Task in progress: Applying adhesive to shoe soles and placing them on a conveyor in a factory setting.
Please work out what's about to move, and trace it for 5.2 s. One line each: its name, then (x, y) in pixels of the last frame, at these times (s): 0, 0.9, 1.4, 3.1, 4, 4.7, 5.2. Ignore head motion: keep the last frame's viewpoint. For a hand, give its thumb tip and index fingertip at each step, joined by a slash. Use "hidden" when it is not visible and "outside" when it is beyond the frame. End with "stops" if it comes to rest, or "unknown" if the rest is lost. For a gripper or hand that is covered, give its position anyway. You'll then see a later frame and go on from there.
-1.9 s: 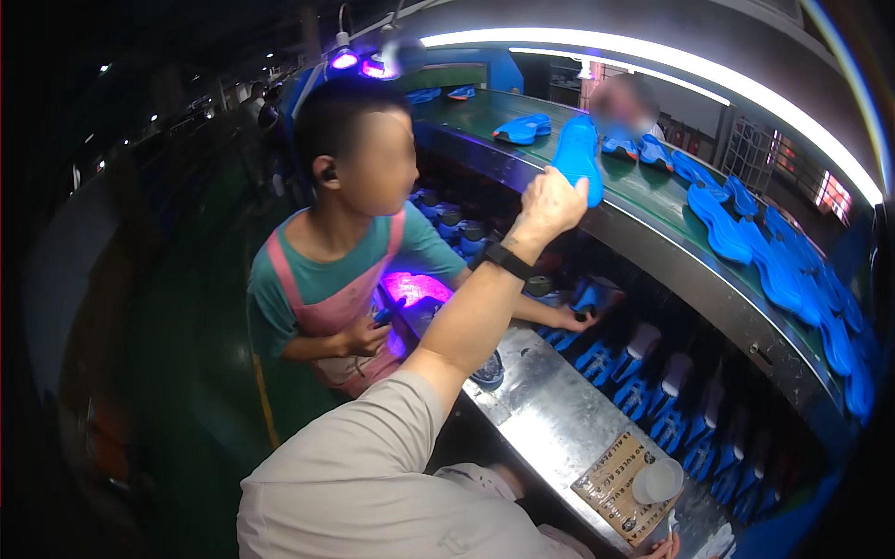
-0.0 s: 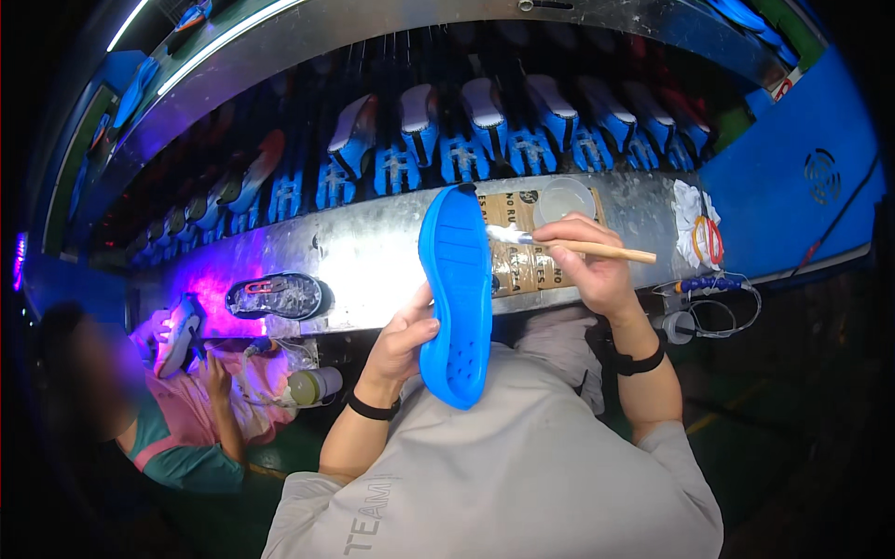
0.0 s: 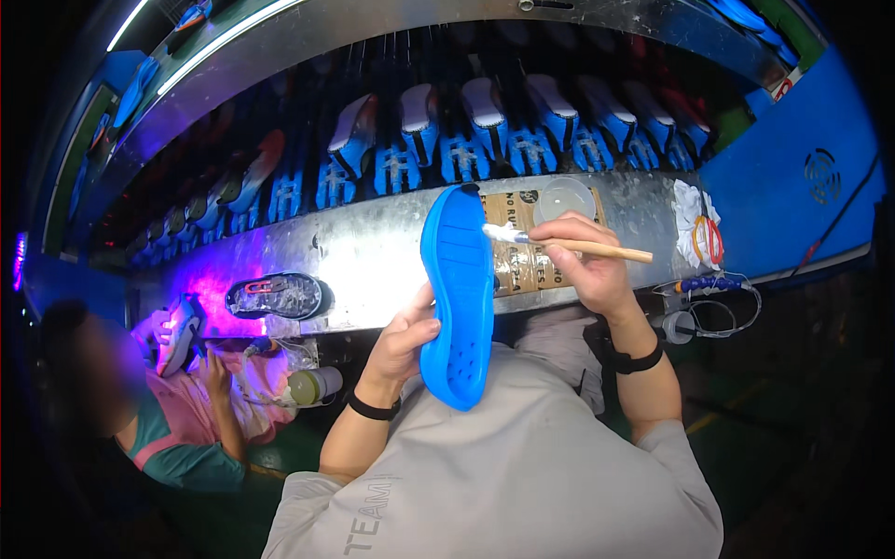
wooden-handled glue brush with white tip: (571, 245) (555, 301) (588, 290) (619, 221) (551, 244) (536, 282) (542, 313)
blue shoe sole: (457, 293) (440, 276) (386, 226) hidden hidden hidden hidden
blue shoe sole: hidden hidden hidden (253, 176) (444, 302) (434, 285) (421, 276)
left hand: (438, 325)/(455, 274) (425, 307)/(436, 249) (359, 266)/(370, 200) (137, 202)/(152, 187) (422, 324)/(442, 284) (417, 316)/(435, 268) (397, 297)/(415, 256)
right hand: (553, 248)/(541, 236) (533, 310)/(522, 302) (569, 295)/(555, 283) (595, 224)/(590, 219) (531, 250)/(519, 239) (515, 289)/(501, 281) (522, 322)/(509, 314)

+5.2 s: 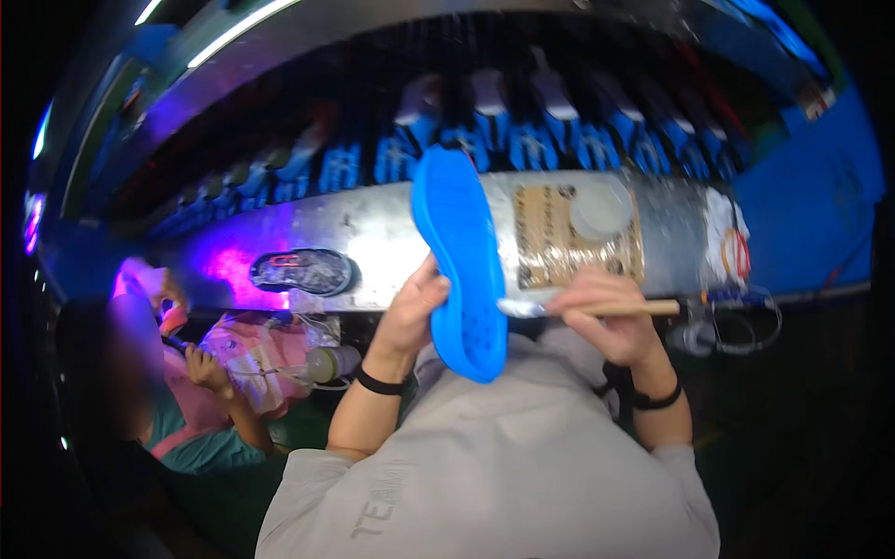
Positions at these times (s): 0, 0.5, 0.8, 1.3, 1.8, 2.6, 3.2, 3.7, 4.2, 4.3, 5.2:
wooden-handled glue brush with white tip: (593, 307) (630, 284) (623, 280) (623, 268) (626, 277) (641, 215) (612, 240) (592, 263) (585, 302) (583, 307) (614, 289)
blue shoe sole: (461, 263) (206, 7) (213, 24) stops
blue shoe sole with orange toe: hidden hidden outside outside (238, 1) (471, 259) (487, 253) (490, 253) (468, 238) (463, 235) (451, 233)
left hand: (447, 281)/(464, 241) (159, 25)/outside (163, 39)/(161, 33) outside (239, 13)/(231, 32) (430, 277)/(483, 265) (469, 320)/(478, 253) (466, 330)/(484, 255) (458, 324)/(463, 241) (458, 324)/(460, 239) (411, 298)/(461, 240)
right hand: (573, 315)/(561, 307) (610, 289)/(597, 277) (607, 284)/(595, 276) (614, 270)/(603, 260) (613, 280)/(599, 270) (628, 217)/(625, 217) (594, 244)/(583, 230) (570, 265)/(559, 252) (560, 304)/(550, 298) (559, 312)/(548, 304) (601, 294)/(586, 281)

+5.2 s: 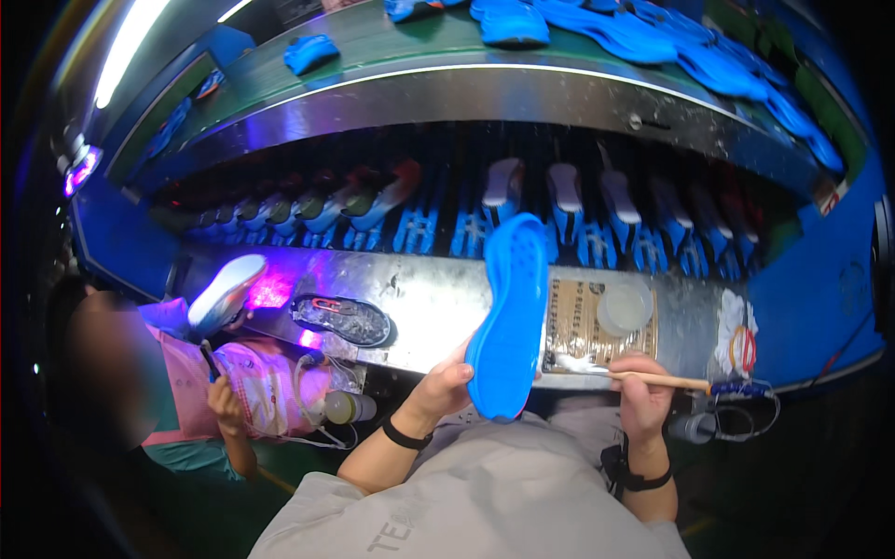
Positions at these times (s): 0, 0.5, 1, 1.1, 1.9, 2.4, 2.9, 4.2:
wooden-handled glue brush with white tip: (636, 376) (665, 371) (672, 360) (671, 358) (665, 205) (664, 208) (666, 201) (697, 303)
left hand: (471, 367)/(511, 321) (331, 10)/(393, 2) (538, 303)/(550, 297) (538, 339)/(545, 330) (532, 355)/(538, 345) (535, 349)/(540, 340) (650, 259)/(626, 247) (622, 300)/(627, 294)
right hand: (625, 379)/(614, 368) (665, 369)/(654, 353) (685, 353)/(666, 352) (686, 354)/(667, 355) (652, 202)/(647, 202) (651, 207)/(647, 208) (653, 200)/(648, 201) (714, 301)/(692, 295)

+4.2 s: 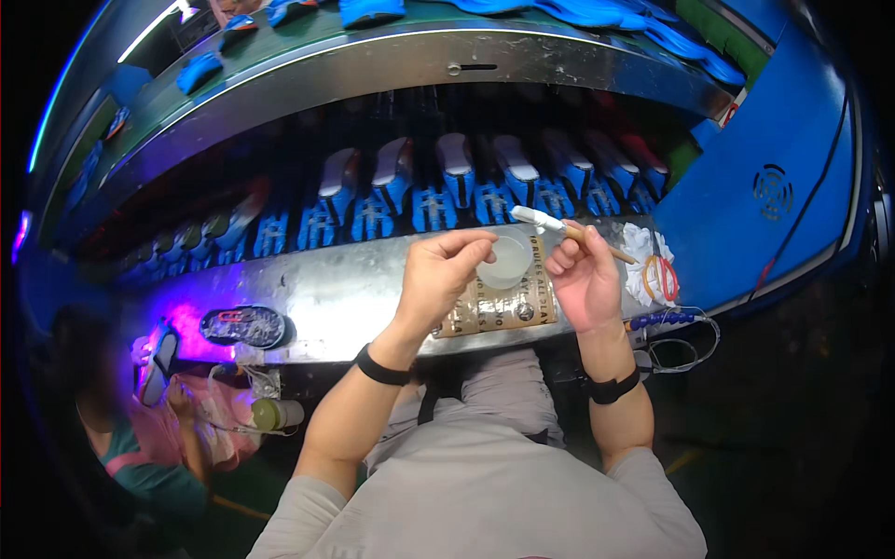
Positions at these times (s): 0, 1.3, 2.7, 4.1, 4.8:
wooden-handled glue brush with white tip: (575, 233) (504, 345) (453, 411) (516, 157) (509, 141)
left hand: (486, 243)/(495, 238) (439, 339)/(452, 330) (449, 388)/(450, 393) (474, 188)/(458, 181) (489, 186)/(467, 183)
right hand: (595, 228)/(567, 227) (511, 354)/(490, 330) (455, 374)/(457, 370) (498, 153)/(492, 149) (490, 151)/(485, 144)

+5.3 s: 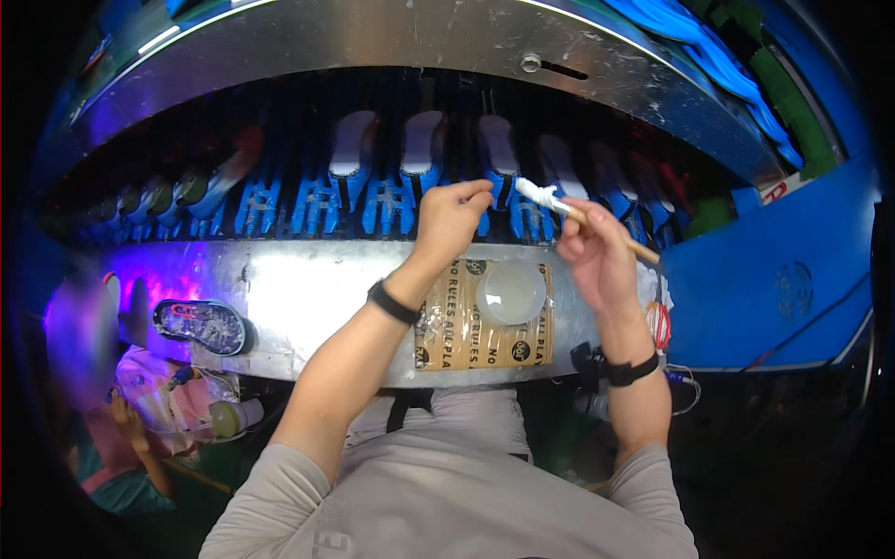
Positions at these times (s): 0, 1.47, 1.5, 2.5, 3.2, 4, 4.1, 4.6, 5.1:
wooden-handled glue brush with white tip: (586, 219) (423, 499) (423, 499) (433, 493) (433, 487) (429, 481) (427, 483) (433, 491) (426, 486)
left hand: (492, 198)/(486, 191) (426, 480)/(408, 478) (427, 481)/(409, 480) (437, 472)/(436, 463) (437, 476)/(444, 464) (426, 467)/(435, 457) (424, 470)/(437, 460) (424, 470)/(443, 463) (409, 468)/(440, 461)
right hand: (595, 211)/(567, 200) (430, 474)/(424, 470) (432, 474)/(426, 471) (445, 463)/(449, 464) (468, 470)/(471, 468) (470, 463)/(478, 466) (457, 453)/(455, 451) (440, 470)/(446, 474) (450, 477)/(459, 475)

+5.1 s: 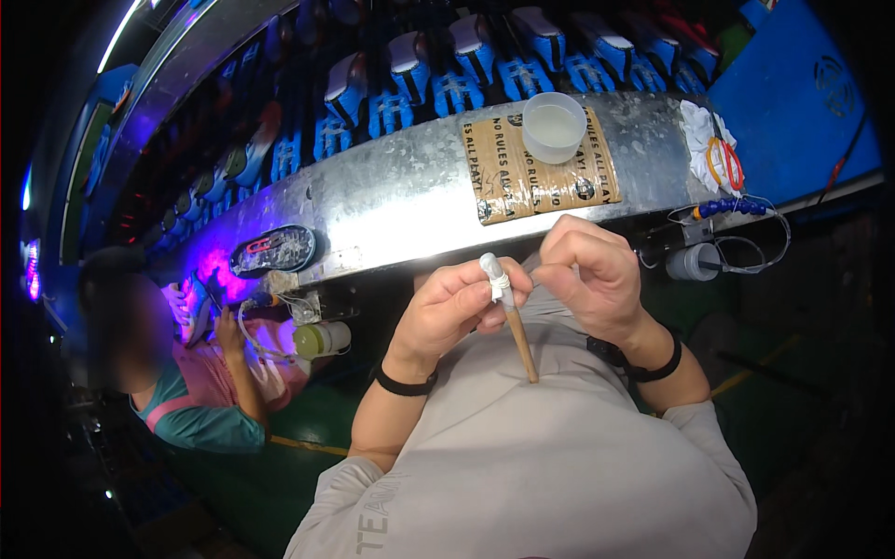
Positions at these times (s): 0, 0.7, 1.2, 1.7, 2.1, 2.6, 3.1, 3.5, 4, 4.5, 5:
wooden-handled glue brush with white tip: (510, 317) (515, 319) (511, 320) (517, 321) (512, 321) (503, 284) (527, 209) (560, 131) (557, 139) stops
left hand: (486, 287)/(524, 284) (491, 281)/(529, 285) (483, 280)/(518, 294) (496, 274)/(534, 281) (498, 274)/(522, 291) (469, 232)/(488, 235) (478, 223)/(498, 209) (448, 225)/(456, 218) (440, 224)/(454, 234) (442, 223)/(454, 232) (449, 222)/(459, 227)
right hand: (534, 283)/(544, 279) (525, 284)/(528, 281) (510, 277)/(520, 265) (510, 267)/(523, 262) (516, 254)/(524, 259) (533, 278)/(516, 257) (544, 281)/(539, 256) (565, 175)/(557, 139) (632, 189)/(635, 178) unknown

